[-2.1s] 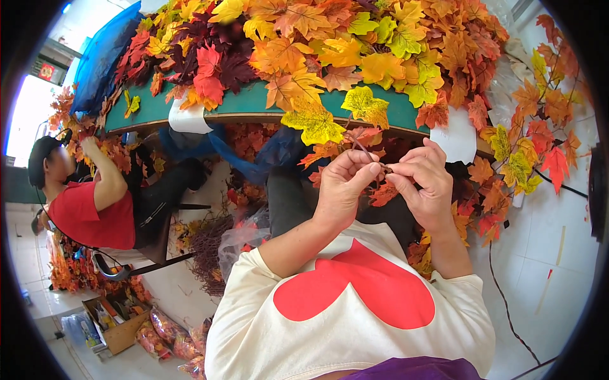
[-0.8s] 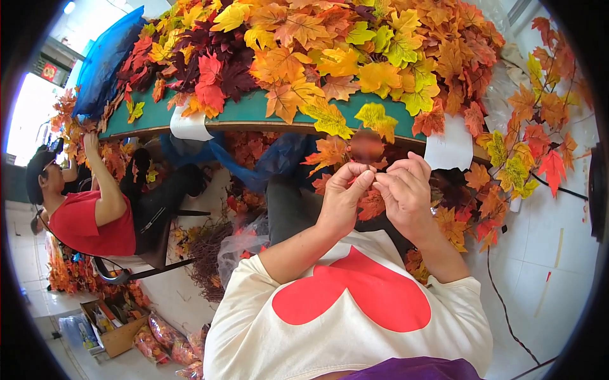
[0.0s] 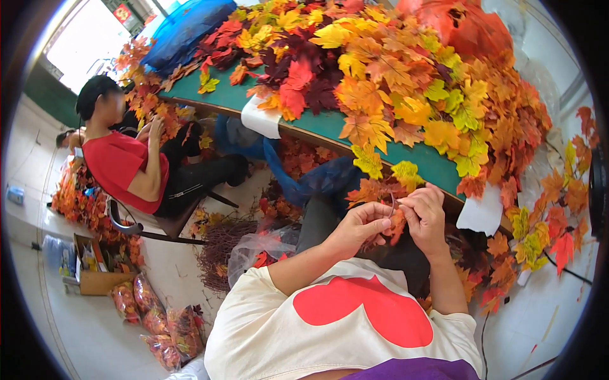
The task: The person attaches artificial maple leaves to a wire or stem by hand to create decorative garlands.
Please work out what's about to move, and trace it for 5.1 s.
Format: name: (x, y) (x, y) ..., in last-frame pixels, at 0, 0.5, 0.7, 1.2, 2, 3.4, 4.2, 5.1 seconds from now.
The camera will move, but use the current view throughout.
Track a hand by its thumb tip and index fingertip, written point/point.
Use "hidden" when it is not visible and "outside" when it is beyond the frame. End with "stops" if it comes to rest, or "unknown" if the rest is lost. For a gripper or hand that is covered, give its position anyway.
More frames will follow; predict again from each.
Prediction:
brown stem sprig with maple leaves: (388, 198) (366, 188) (359, 184) (367, 182) (391, 182) (401, 189) (412, 193) (411, 204)
red maple leaf: hidden (298, 74) (294, 77) (364, 19) (420, 75) stops
scarlet maple leaf: hidden hidden (293, 81) (374, 23) (487, 100) (404, 243) (405, 239) (402, 255)
dark burgundy maple leaf: hidden hidden hidden (378, 53) (513, 124) (416, 240) hidden hidden
left hand: (388, 220)/(392, 213) (373, 205)/(377, 199) (367, 204)/(372, 197) (374, 199)/(377, 193) (398, 192)/(400, 187) (408, 207)/(408, 199) (406, 204)/(413, 200) (403, 226)/(409, 225)
right hand: (403, 206)/(405, 202) (311, 88)/(316, 83) (312, 79)/(317, 77) (389, 28)/(388, 30) (521, 88)/(518, 87) (415, 219)/(417, 214) (425, 210)/(426, 194) (415, 218)/(414, 207)

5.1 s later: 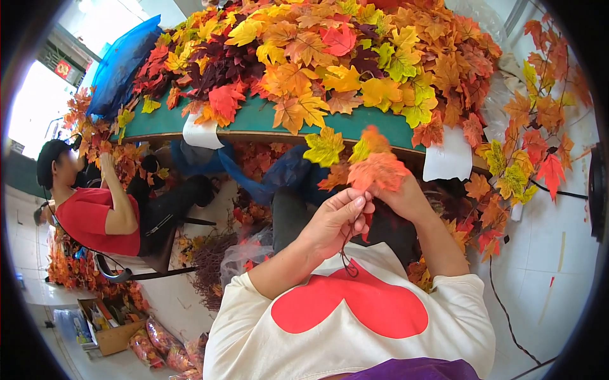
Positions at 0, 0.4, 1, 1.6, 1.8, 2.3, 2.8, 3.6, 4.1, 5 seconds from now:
brown stem sprig with maple leaves: (360, 171) (332, 167) (329, 160) (338, 155) (341, 155) (345, 159) (345, 159) (344, 158) (342, 157) (346, 161)
scarlet maple leaf: (366, 226) (358, 204) (354, 201) (361, 184) (365, 183) hidden hidden hidden hidden hidden
dark burgundy maple leaf: hidden hidden (378, 161) (383, 157) (386, 158) (388, 140) stops
pale orange maple leaf: (344, 102) (344, 102) (340, 102) (371, 102) (410, 129) (379, 206) stops
golden yellow maple leaf: (381, 91) (381, 91) (381, 91) (356, 81) (341, 105) stops
left hand: (358, 196)/(365, 194) (341, 181)/(344, 180) (336, 179)/(341, 179) (343, 160)/(348, 159) (348, 157)/(351, 158) (361, 166)/(363, 170) (360, 167)/(362, 169) (360, 168)/(362, 170) (363, 169)/(362, 173) (367, 175)/(366, 176)
right hand: (370, 185)/(366, 173) (355, 112)/(353, 109) (331, 90)/(333, 88) (385, 88)/(387, 91) (409, 106)/(408, 108) (376, 182)/(379, 175) stops

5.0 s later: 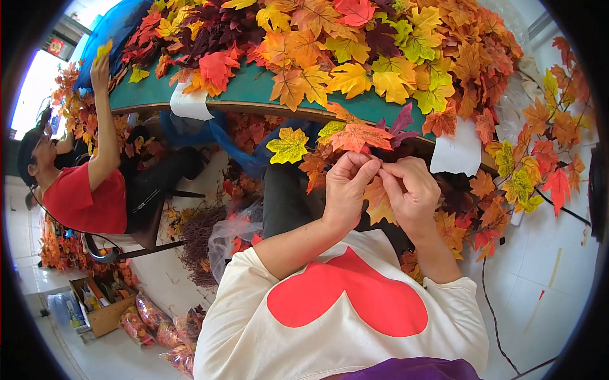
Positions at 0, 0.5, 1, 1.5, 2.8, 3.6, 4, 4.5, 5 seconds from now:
brown stem sprig with maple leaves: (352, 144) (360, 150) (369, 153) (359, 156) (355, 143) stops
scarlet maple leaf: hidden (372, 184) (386, 170) (368, 177) hidden hidden hidden hidden hidden
dark burgundy maple leaf: (399, 126) (402, 124) (405, 121) hidden hidden (394, 150) (374, 120) (370, 114) (371, 110)
pale orange maple leaf: (380, 200) (413, 168) (415, 152) (390, 174) (377, 135) (367, 110) (362, 109) (357, 107) (342, 103)
rust-orange maple leaf: (440, 121) (440, 121) (440, 121) (440, 121) (424, 132) (410, 139) (385, 200) (383, 208) (381, 210)
left hand: (374, 162)/(372, 163) (359, 150)/(377, 147) (368, 172)/(381, 166) (366, 188)/(374, 184) (359, 161)/(363, 159) (368, 149)/(374, 145) (364, 157)/(370, 152) (367, 162)/(373, 158) (371, 164)/(376, 162)
right hand: (383, 171)/(390, 167) (393, 145)/(389, 149) (403, 130)/(393, 133) (371, 149)/(369, 147) (431, 129)/(440, 120) (414, 118)/(416, 113) (384, 171)/(386, 162) (385, 174)/(389, 168) (383, 174)/(387, 168)

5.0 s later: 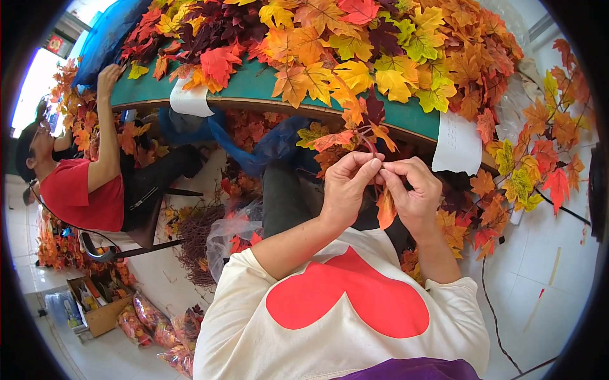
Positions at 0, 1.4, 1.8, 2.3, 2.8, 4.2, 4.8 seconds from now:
brown stem sprig with maple leaves: (358, 138) (334, 155) (336, 143) (348, 142) (347, 144) (317, 136) (335, 139)
pale orange maple leaf: (346, 100) (321, 132) (310, 133) (317, 132) (319, 134) (299, 133) (302, 130)
rust-orange maple leaf: (385, 208) (364, 181) (369, 125) (386, 135) (387, 137) (338, 110) (372, 117)
left hand: (374, 162)/(380, 159) (347, 171)/(352, 159) (339, 151)/(343, 142) (350, 154)/(355, 146) (351, 158)/(357, 150) (337, 154)/(343, 147) (341, 151)/(347, 138)
right hand: (387, 171)/(391, 166) (355, 158)/(355, 147) (384, 130)/(385, 107) (385, 36)/(391, 27) (332, 36)/(332, 31) (270, 3)/(270, 4) outside

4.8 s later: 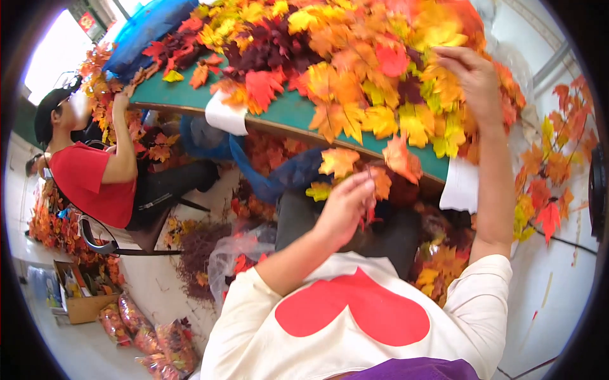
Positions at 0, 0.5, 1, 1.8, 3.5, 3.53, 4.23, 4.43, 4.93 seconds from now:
brown stem sprig with maple leaves: (366, 173) (392, 178) (392, 176) (394, 184) (395, 191) stops
dark burgundy maple leaf: hidden hidden hidden hidden hidden hidden (412, 161) (410, 159) (400, 156)
pale orange maple leaf: (339, 161) (362, 170) (362, 170) (360, 168) (355, 177) (355, 177) (361, 177) (359, 178) (357, 184)
rust-orange maple leaf: (402, 158) (424, 161) (421, 158) (426, 176) (426, 179) (426, 179) (433, 190) (430, 185) (427, 185)
bright yellow maple leaves: (440, 33) (418, 228) (412, 222) (409, 226) (411, 226) (411, 225) (412, 231) stops
left hand: (371, 184)/(375, 174) (394, 187)/(398, 179) (389, 189)/(395, 181) (395, 201)/(399, 190) (398, 207)/(402, 205) (398, 207)/(402, 205) (403, 212)/(405, 212) stops
right hand: (443, 61)/(438, 52) (416, 217)/(413, 207) (405, 205)/(412, 196) (409, 210)/(415, 200) (411, 216)/(418, 206) (411, 217)/(418, 206) (411, 221)/(416, 207) (411, 220)/(417, 205) (411, 222)/(416, 213)

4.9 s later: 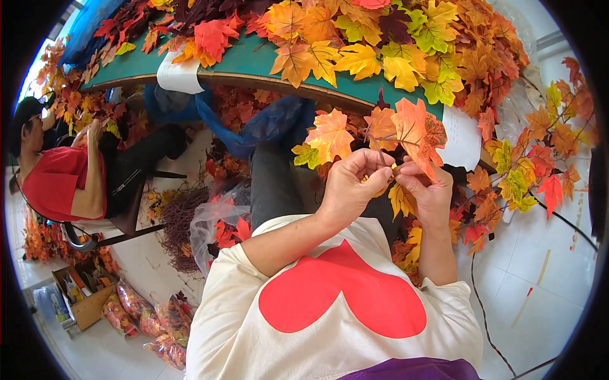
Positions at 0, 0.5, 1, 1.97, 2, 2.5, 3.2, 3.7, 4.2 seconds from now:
brown stem sprig with maple leaves: (379, 144) (380, 147) (382, 150) (386, 153) (386, 153) (383, 152) (373, 149) (375, 148) (370, 129)
dark burgundy maple leaf: (382, 100) (381, 101) (387, 104) (402, 113) (402, 113) (399, 113) hidden hidden hidden
pale orange maple leaf: (329, 136) (330, 138) (331, 136) (339, 130) (340, 128) (338, 128) (334, 141) (334, 151) (329, 133)
rust-orange maple leaf: (418, 135) (421, 139) (425, 145) (431, 158) (431, 157) (426, 157) (408, 106) (393, 110) (380, 95)
bright yellow maple leaves: (401, 199) (401, 199) (403, 200) (400, 206) (400, 206) (390, 198) (409, 173) (401, 178) (392, 144)
left hand: (388, 170)/(387, 165) (389, 174)/(389, 169) (391, 178)/(391, 173) (387, 178)/(390, 175) (387, 178)/(390, 175) (386, 173)/(391, 170) (381, 166)/(392, 162) (383, 176)/(391, 172) (358, 141)/(365, 126)
right hand: (399, 180)/(404, 169) (401, 180)/(408, 164) (401, 181)/(408, 165) (401, 184)/(404, 175) (400, 184)/(404, 175) (399, 180)/(403, 175) (407, 146)/(411, 142) (398, 151)/(400, 146) (451, 136)/(441, 130)

